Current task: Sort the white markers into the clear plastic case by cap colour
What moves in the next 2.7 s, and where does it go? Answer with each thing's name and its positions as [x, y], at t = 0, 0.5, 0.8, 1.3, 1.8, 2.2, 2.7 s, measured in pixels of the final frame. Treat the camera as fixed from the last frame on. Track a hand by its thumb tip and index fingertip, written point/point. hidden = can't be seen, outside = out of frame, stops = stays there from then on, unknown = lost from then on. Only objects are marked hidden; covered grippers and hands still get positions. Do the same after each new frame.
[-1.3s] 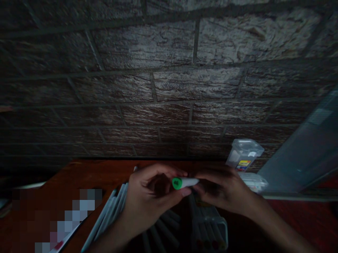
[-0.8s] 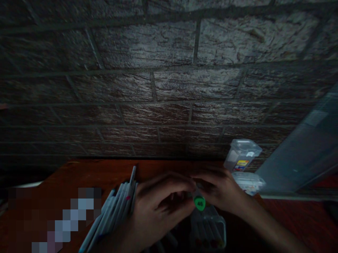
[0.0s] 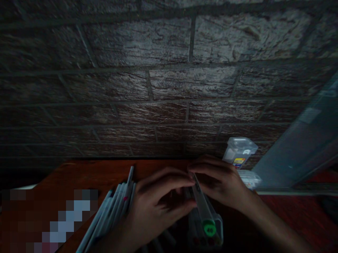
white marker with green cap: [201, 201] [199, 202] [195, 197] [197, 199] [196, 199] [183, 174] [177, 170]
left hand: [193, 199]/[194, 185] [193, 208]/[201, 193] [190, 202]/[201, 197] [190, 204]/[201, 196] [190, 203]/[201, 197] [175, 178]/[177, 168] [166, 170]/[167, 168]
right hand: [193, 181]/[188, 172] [193, 179]/[188, 172] [193, 180]/[188, 173] [194, 178]/[189, 172] [193, 179]/[188, 172] [194, 179]/[195, 173] [189, 171]/[185, 170]

